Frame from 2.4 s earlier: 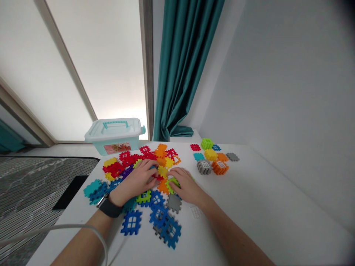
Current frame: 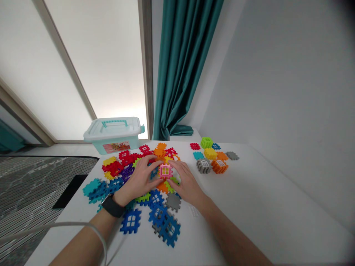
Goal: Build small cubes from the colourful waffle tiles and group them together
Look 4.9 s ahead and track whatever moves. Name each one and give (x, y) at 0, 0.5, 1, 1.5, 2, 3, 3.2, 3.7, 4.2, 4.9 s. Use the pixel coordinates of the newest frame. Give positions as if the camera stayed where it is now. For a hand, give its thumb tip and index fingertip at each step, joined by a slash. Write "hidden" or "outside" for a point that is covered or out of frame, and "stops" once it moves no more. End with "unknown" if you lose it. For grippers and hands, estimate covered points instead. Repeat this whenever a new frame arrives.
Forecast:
left hand: (161, 178)/(163, 164) (161, 177)/(162, 165) (160, 176)/(161, 164) (156, 172)/(160, 164) (158, 173)/(160, 165) (156, 167)/(156, 173) (156, 167)/(157, 173) (160, 176)/(160, 166) (160, 175)/(161, 168) (162, 179)/(163, 164)
right hand: (169, 179)/(166, 162) (171, 178)/(167, 162) (173, 176)/(168, 164) (173, 175)/(169, 165) (174, 175)/(168, 172) (173, 174)/(169, 170) (172, 175)/(169, 171) (175, 173)/(172, 170) (175, 173)/(171, 168) (172, 171)/(172, 171)

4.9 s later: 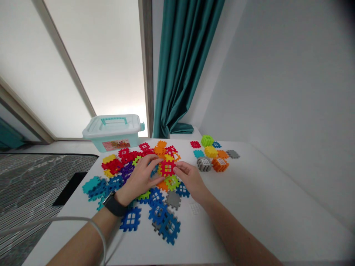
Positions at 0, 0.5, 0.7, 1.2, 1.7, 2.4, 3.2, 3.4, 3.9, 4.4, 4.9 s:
red window waffle tile: (168, 168) (165, 167) (166, 168) (173, 166) (187, 155) (196, 141) (195, 143) stops
left hand: (162, 177)/(163, 162) (163, 174)/(162, 163) (163, 175)/(163, 163) (169, 175)/(167, 162) (185, 162)/(183, 152) (195, 145)/(193, 140) (194, 147)/(191, 142) stops
right hand: (172, 169)/(171, 169) (171, 175)/(166, 166) (171, 176)/(166, 167) (176, 173)/(172, 166) (194, 161)/(189, 154) (230, 151)/(225, 147) (227, 153)/(221, 148) stops

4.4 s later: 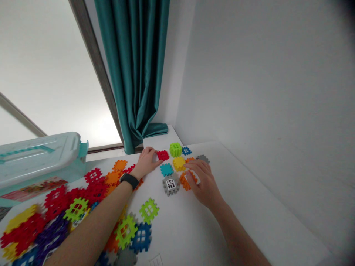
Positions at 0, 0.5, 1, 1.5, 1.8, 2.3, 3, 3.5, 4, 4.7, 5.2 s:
solid yellow waffle tile: (118, 210) (118, 210) (118, 210) (118, 210) (118, 210) (118, 210) (118, 210) (113, 211) (106, 209) (107, 213) (105, 216)
left hand: (162, 160)/(158, 154) (161, 162)/(158, 153) (154, 165)/(155, 161) (130, 184)/(132, 182) (113, 202)/(117, 198) (100, 225)/(105, 219) (104, 223)/(104, 220) (104, 226)/(101, 222) (93, 224)/(91, 219) (97, 230)/(91, 227) (98, 232)/(95, 213)
right hand: (189, 173)/(183, 169) (189, 173)/(183, 169) (182, 178)/(176, 175) (163, 187)/(156, 185) (145, 201)/(137, 199) (123, 214)/(120, 209) (125, 213)/(119, 204) (123, 211)/(118, 202) (112, 224)/(106, 204) (116, 223)/(104, 206) (115, 228)/(102, 211)

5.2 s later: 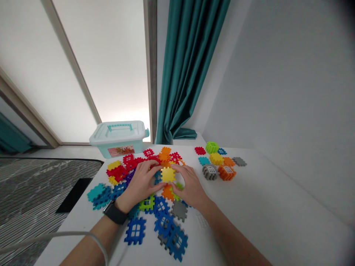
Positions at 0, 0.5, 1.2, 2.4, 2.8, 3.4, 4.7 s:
solid yellow waffle tile: (168, 174) (164, 170) (167, 171) (162, 172) (163, 176) (161, 177) hidden
solid yellow waffle tile: (174, 167) (174, 167) hidden (174, 172) (176, 171) (169, 174) (166, 173)
right hand: (175, 183)/(170, 168) (180, 175)/(175, 165) (179, 176)/(173, 170) (181, 171)/(178, 173) (181, 167)/(179, 170) (174, 174)/(173, 168) (174, 181)/(170, 176)

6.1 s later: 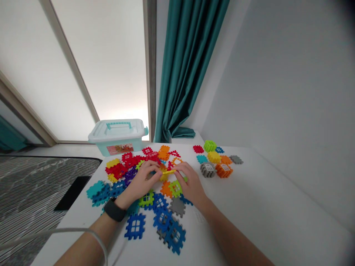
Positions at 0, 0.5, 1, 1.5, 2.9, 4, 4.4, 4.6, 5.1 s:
solid yellow waffle tile: (168, 172) (165, 173) (165, 173) (168, 171) (217, 152) (215, 155) stops
left hand: (161, 173)/(161, 177) (163, 179)/(162, 171) (163, 179)/(161, 167) (163, 178)/(163, 166) (213, 156)/(212, 147) (211, 157)/(210, 153) stops
right hand: (175, 172)/(171, 172) (172, 178)/(168, 171) (169, 180)/(167, 165) (172, 179)/(169, 166) (221, 156)/(219, 151) (223, 158)/(218, 156) stops

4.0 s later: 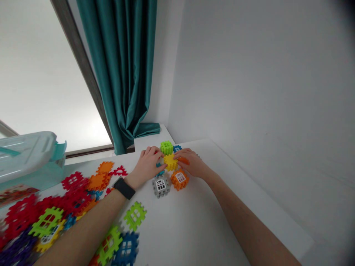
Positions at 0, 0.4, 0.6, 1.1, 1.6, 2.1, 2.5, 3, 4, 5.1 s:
red waffle tile: hidden hidden hidden hidden hidden (113, 199) (113, 199) (113, 199) (113, 199) (82, 221)
left hand: (165, 165)/(164, 160) (165, 166)/(163, 160) (165, 166)/(163, 160) (164, 166)/(163, 160) (164, 161)/(164, 157) (145, 175)/(146, 170) (109, 199)/(115, 194) (60, 236)/(71, 230) (65, 243)/(74, 239) (58, 250)/(64, 241)
right hand: (179, 162)/(174, 160) (179, 163)/(174, 161) (179, 163)/(174, 161) (180, 163)/(175, 160) (179, 163)/(173, 162) (163, 173)/(156, 173) (135, 194)/(127, 193) (105, 218)/(99, 217) (115, 210)/(110, 207) (76, 250)/(64, 251)

